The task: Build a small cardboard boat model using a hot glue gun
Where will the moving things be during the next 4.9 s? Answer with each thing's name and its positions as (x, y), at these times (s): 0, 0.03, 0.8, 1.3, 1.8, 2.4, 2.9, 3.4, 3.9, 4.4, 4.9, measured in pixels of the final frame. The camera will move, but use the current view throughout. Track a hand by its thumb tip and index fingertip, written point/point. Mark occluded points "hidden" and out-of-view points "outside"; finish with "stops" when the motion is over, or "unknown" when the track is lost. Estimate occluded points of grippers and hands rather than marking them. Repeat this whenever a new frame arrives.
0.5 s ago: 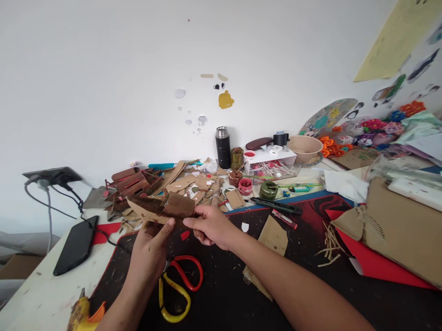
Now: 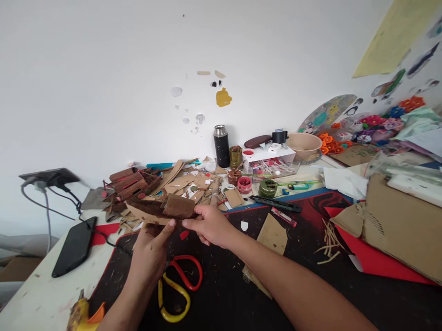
small cardboard boat with canopy: (175, 212) (175, 212) (180, 211) (178, 215) (177, 215) (181, 215) (186, 213) (187, 214) stops
left hand: (178, 217)/(174, 206) (178, 216)/(174, 206) (168, 222)/(164, 217) (172, 223)/(167, 226) (170, 222)/(168, 222) (176, 222)/(176, 222) (177, 219)/(173, 215) (173, 221)/(167, 204) (183, 224)/(181, 204) (184, 206)/(189, 200) (185, 210)/(191, 206)
right hand: (180, 224)/(184, 224) (180, 223)/(184, 224) (188, 218)/(189, 219) (188, 222)/(190, 225) (188, 221)/(189, 224) (192, 220)/(194, 223) (197, 217)/(201, 219) stops

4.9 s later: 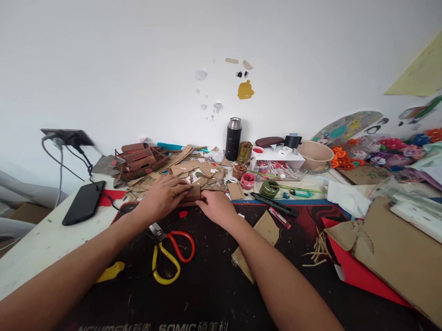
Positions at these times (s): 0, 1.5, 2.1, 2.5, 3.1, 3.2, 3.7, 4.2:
yellow hot glue gun: (106, 275) (106, 275) (106, 275) (106, 275) (106, 275) (106, 275) (90, 247) (97, 239)
left hand: (188, 192)/(193, 190) (185, 203)/(187, 201) (188, 202)/(192, 199) (188, 203)/(192, 200) (150, 236)/(153, 220) (132, 258)/(136, 240) (115, 246)/(119, 238) (125, 227)/(124, 210)

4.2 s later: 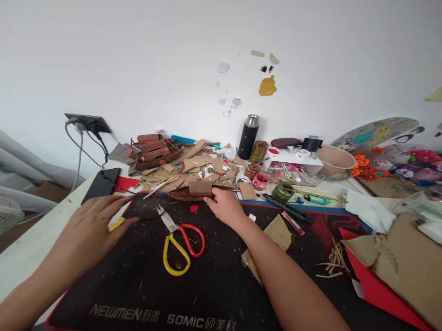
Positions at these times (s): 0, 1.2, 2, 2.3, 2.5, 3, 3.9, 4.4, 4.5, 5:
yellow hot glue gun: (114, 225) (92, 244) stops
left hand: (138, 216)/(137, 199) (197, 199)/(196, 198) (200, 197)/(200, 196) unknown

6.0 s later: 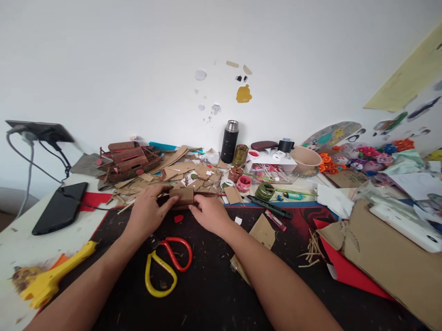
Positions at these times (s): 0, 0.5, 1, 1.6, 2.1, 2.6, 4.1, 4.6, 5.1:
small cardboard boat with canopy: (182, 200) (190, 185) (176, 193) (165, 196) (180, 209) (178, 209) (178, 205) stops
left hand: (176, 193)/(172, 189) (186, 198)/(183, 212) (174, 187)/(180, 185) (157, 179)/(167, 179) (179, 191)/(187, 199) (184, 197)/(187, 202) (185, 198)/(187, 192) (183, 198)/(182, 189) (180, 195)/(185, 189)
right hand: (190, 206)/(191, 208) (197, 192)/(195, 193) (182, 209)/(180, 204) (188, 196)/(186, 194) (182, 196)/(183, 198) stops

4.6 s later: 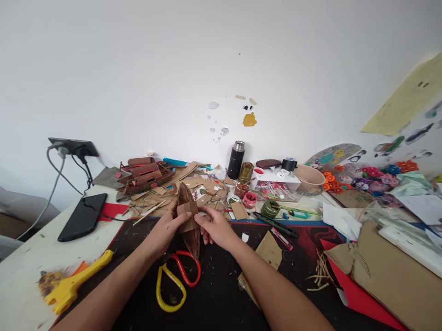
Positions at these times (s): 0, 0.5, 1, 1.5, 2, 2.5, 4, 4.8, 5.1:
small cardboard boat with canopy: (188, 219) (189, 219) (188, 215) (173, 212) (183, 218) (186, 219) (189, 213) stops
left hand: (195, 212)/(193, 203) (193, 209)/(196, 203) (185, 205)/(191, 204) (170, 198)/(183, 196) (181, 204)/(187, 203) (184, 206)/(189, 204) (185, 205)/(184, 200) (187, 207)/(184, 197) (188, 208)/(183, 198)
right hand: (192, 214)/(192, 211) (193, 213)/(192, 212) (194, 211)/(193, 210) (192, 211)/(191, 212) (193, 208)/(192, 211) (191, 209)/(191, 211) (196, 211)/(196, 209) (201, 208)/(199, 205) (203, 206)/(201, 204)

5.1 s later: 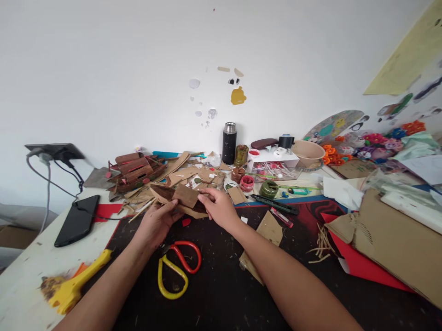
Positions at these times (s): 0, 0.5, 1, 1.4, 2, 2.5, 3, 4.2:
small cardboard boat with canopy: (184, 201) (180, 197) (185, 199) (185, 199) (172, 195) (171, 209) (178, 214) (190, 207)
left hand: (181, 199)/(176, 190) (178, 197)/(170, 184) (184, 199)/(178, 185) (184, 200)/(179, 188) (167, 192)/(165, 188) (170, 194)/(179, 195) unknown
right hand: (198, 195)/(197, 193) (193, 199)/(194, 202) (195, 198)/(197, 204) (195, 198)/(198, 204) (199, 192)/(199, 199) (194, 195)/(195, 197) (190, 199)/(194, 205) (197, 196)/(199, 201)

